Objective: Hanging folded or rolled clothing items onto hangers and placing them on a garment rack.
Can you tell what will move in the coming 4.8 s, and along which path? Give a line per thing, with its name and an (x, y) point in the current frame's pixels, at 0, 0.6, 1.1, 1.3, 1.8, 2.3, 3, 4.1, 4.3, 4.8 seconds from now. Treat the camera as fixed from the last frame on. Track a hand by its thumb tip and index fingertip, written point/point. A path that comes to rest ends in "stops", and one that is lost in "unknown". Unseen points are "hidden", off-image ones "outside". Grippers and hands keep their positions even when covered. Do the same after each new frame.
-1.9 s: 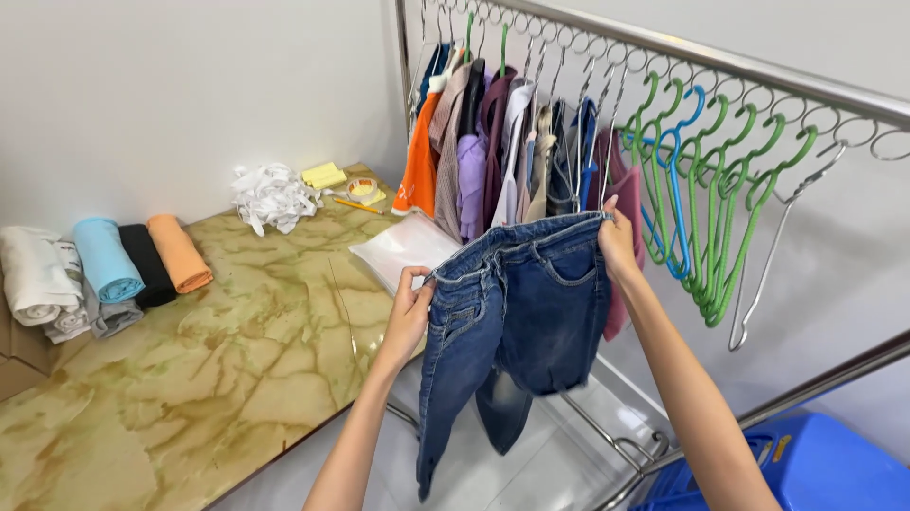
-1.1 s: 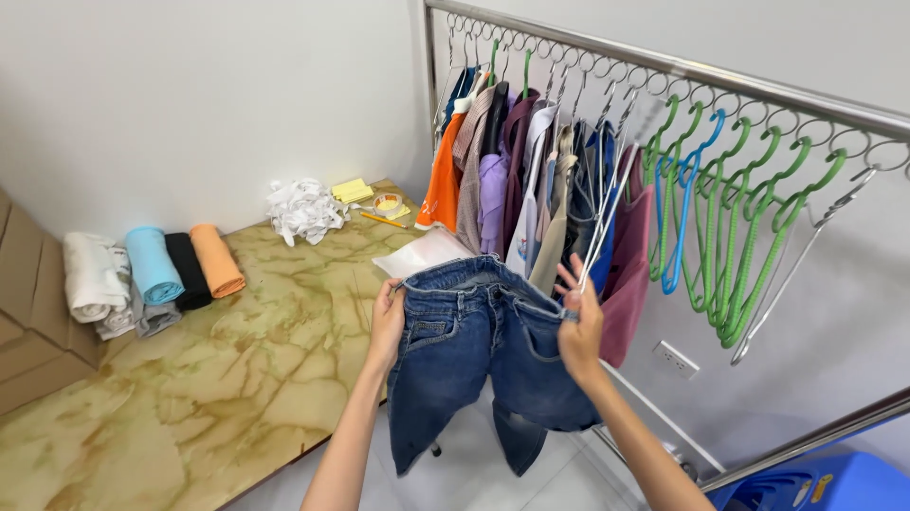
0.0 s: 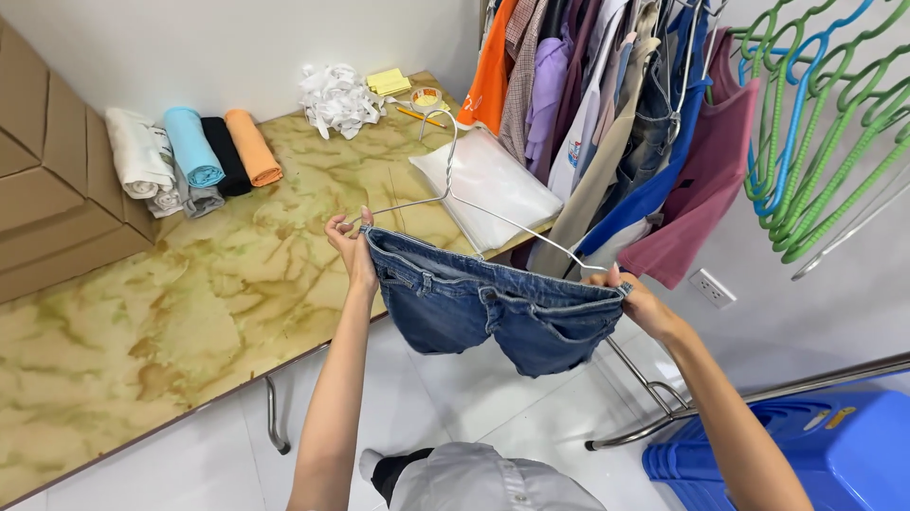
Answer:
blue denim jeans: (491, 312) (488, 326) (491, 306) (493, 309) (481, 329) (483, 313) (476, 309) (499, 297) (500, 304) (528, 328)
silver wire hanger: (462, 220) (468, 219) (464, 220) (465, 220) (469, 238) (470, 220) (485, 239) (529, 226) (533, 238) (571, 268)
left hand: (366, 206)/(344, 217) (376, 210)/(364, 232) (374, 209)/(358, 228) (380, 206)/(362, 224) (379, 210)/(373, 230) (363, 211)/(366, 228) (350, 215)/(368, 225) (398, 238)/(395, 236) (404, 262)/(412, 250) (437, 271)/(445, 260)
right hand: (610, 260)/(602, 303) (613, 257)/(569, 261) (620, 244)/(568, 259) (600, 254)/(562, 269) (567, 317)/(561, 324) (587, 273)/(572, 234) (603, 290)/(581, 274) (614, 245)/(642, 264) (604, 258)/(634, 281) (607, 271)/(613, 287)

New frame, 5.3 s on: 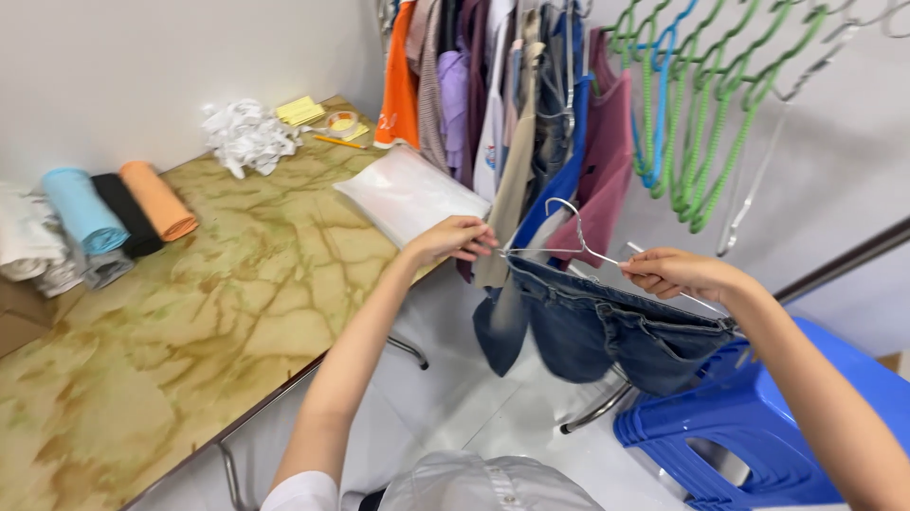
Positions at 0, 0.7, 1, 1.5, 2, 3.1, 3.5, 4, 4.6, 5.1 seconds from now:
blue denim jeans: (609, 329) (590, 342) (561, 308) (559, 245) (551, 206) (551, 216) (552, 238) stops
silver wire hanger: (597, 270) (643, 234) (614, 204) (586, 148) (592, 75) (589, 76) (603, 73) stops
left hand: (487, 225)/(494, 234) (566, 176)/(557, 172) (502, 154)/(497, 160) (552, 144)/(527, 134) (533, 137)/(520, 147) (575, 114)/(553, 122) (579, 140)/(580, 141) (573, 145)/(568, 137) (536, 153)/(537, 149) (214, 205)/(229, 204)
right hand: (627, 268)/(638, 283) (650, 220)/(636, 219) (628, 194)/(613, 192) (587, 120)/(578, 117) (594, 55)/(592, 52) (580, 81)/(589, 76) (600, 110)/(598, 87) (608, 159)/(610, 118) (584, 153)/(590, 122) (419, 124)/(414, 114)

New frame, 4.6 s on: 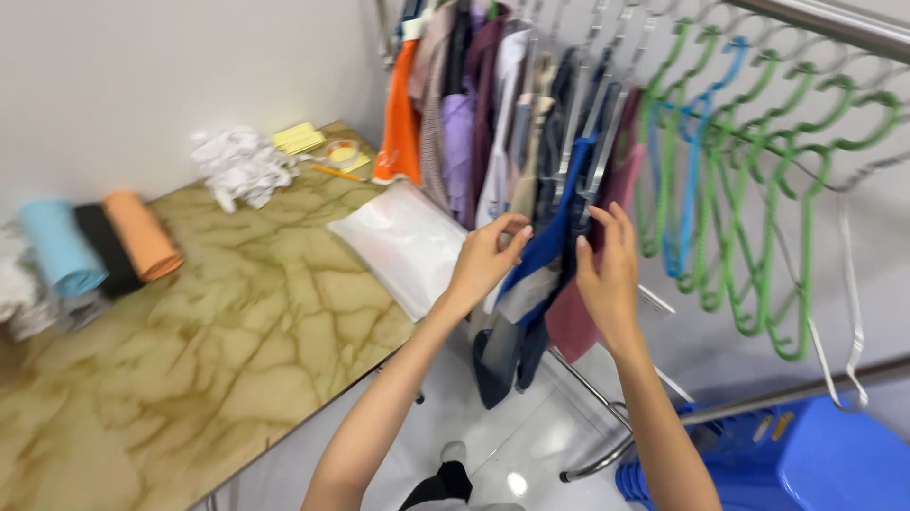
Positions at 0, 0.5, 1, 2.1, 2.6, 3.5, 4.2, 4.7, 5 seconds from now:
white t-shirt: (7, 270) (7, 270) (7, 270) outside (15, 245) (308, 239) (419, 318) (401, 362) (394, 362)
left hand: (527, 233)/(528, 225) (134, 302)/(155, 296) outside outside (19, 259)/(18, 295) (222, 289)/(241, 287) (378, 351)/(378, 331) (291, 361)/(291, 348) (216, 373)/(202, 358)
right hand: (582, 242)/(589, 208) (384, 213)/(379, 201) (101, 235)/(97, 225) (31, 238)/(32, 233) (58, 247)/(59, 243) (291, 246)/(302, 242) (408, 304)/(444, 315) (466, 319)/(453, 327) (459, 321)/(446, 329)

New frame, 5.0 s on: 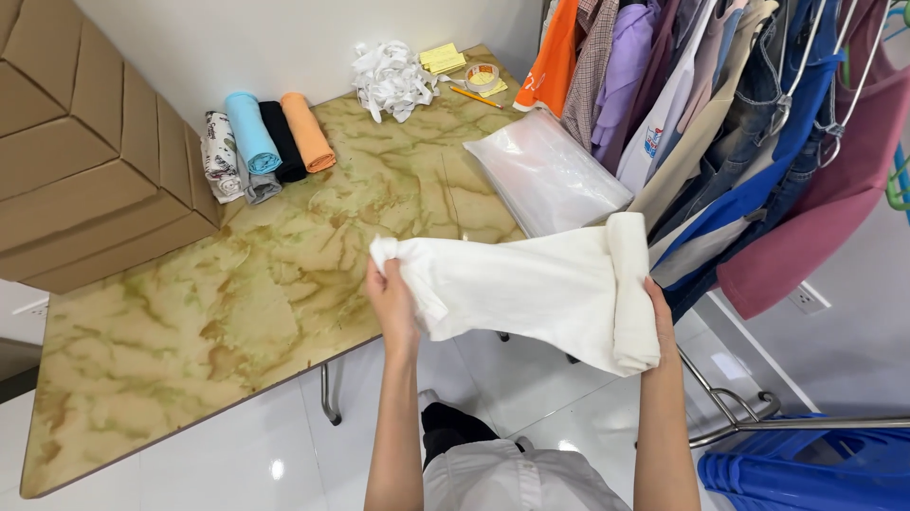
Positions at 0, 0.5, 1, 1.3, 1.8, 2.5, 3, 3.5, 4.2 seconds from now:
white t-shirt: (533, 291) (573, 282) (562, 282) (547, 280) (570, 260) (532, 286) (540, 276) (539, 299) (579, 298)
left hand: (394, 258)/(378, 245) (551, 286)/(552, 282) (545, 272)/(551, 270) (561, 285)/(565, 295) (551, 276)/(552, 243) (573, 283)/(522, 237) (559, 273)/(529, 221) (533, 263)/(534, 249) (574, 298)/(575, 274)
right hand: (611, 263)/(589, 271) (603, 264)/(581, 273) (611, 254)/(575, 263) (613, 259)/(577, 251) (601, 262)/(574, 261) (574, 262)/(556, 253) (605, 266)/(546, 261) (541, 283)/(549, 281) (614, 271)/(591, 287)

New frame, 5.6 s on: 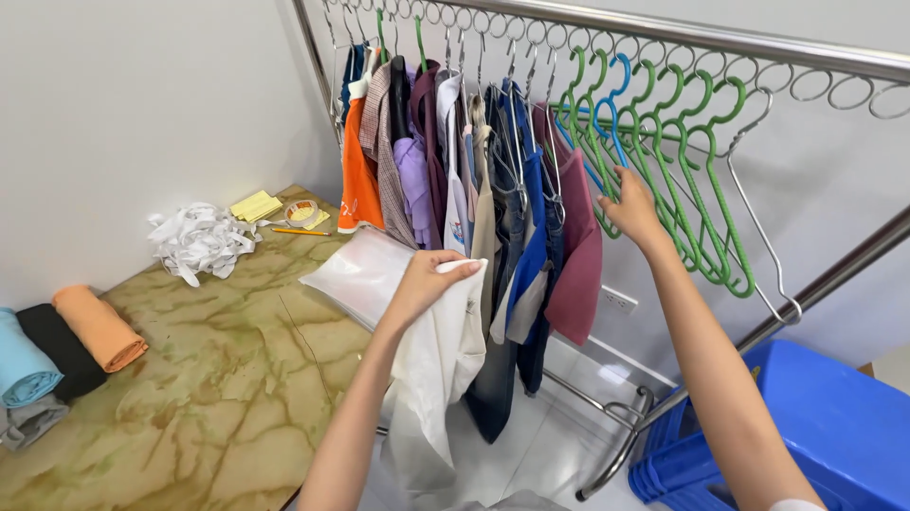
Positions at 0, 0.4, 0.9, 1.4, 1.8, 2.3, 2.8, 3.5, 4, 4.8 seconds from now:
white t-shirt: (434, 355) (454, 319) (465, 320) (449, 353) (444, 384) (429, 415) (418, 423) (426, 418) (425, 406) (464, 428)
green plastic hanger: (597, 156) (612, 139) (623, 188) (614, 278) (606, 271) (554, 281) (497, 324) (481, 317) (496, 304) (470, 351)
left hand: (480, 270)/(477, 272) (456, 220)/(452, 228) (462, 216)/(459, 225) (461, 266)/(458, 272) (454, 307)/(453, 311) (450, 350)/(448, 352) (440, 342)/(438, 348) (431, 337)/(430, 343) (430, 315)/(431, 320) (435, 429)/(437, 401)
right hand: (599, 198)/(616, 167) (617, 161)/(615, 153) (650, 212)/(657, 205) (619, 261)/(615, 270) (656, 280)/(638, 296) (603, 294)/(603, 323) (544, 337)/(548, 359) (534, 329)/(539, 350) (533, 332)/(534, 354) (504, 309)/(514, 328)

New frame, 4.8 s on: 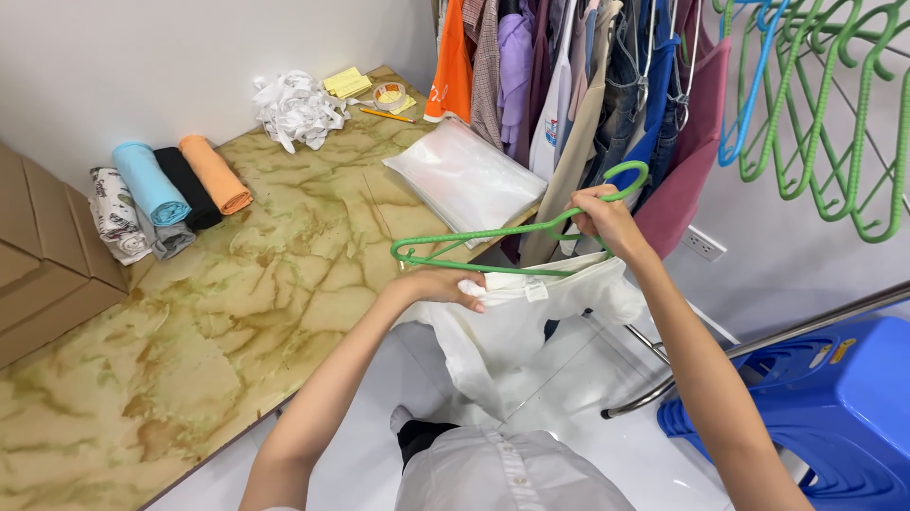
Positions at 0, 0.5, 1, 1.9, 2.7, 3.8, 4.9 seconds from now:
white t-shirt: (505, 319) (510, 302) (505, 325) (491, 315) (524, 338) (505, 327) (539, 303)
green plastic hanger: (526, 244) (551, 238) (549, 232) (479, 214) (514, 222) (512, 245) (547, 242)
left hand: (478, 313)/(482, 291) (492, 271)/(490, 262) (490, 231)/(489, 239) (393, 208)/(410, 217) (430, 209)/(442, 221) (367, 212)/(378, 225) (457, 266)/(459, 254)
right hand: (571, 206)/(578, 227) (608, 211)/(615, 237) (598, 218)/(597, 246) (548, 303)/(546, 286) (564, 250)/(572, 249) (564, 220)/(563, 241) (559, 205)/(567, 231)

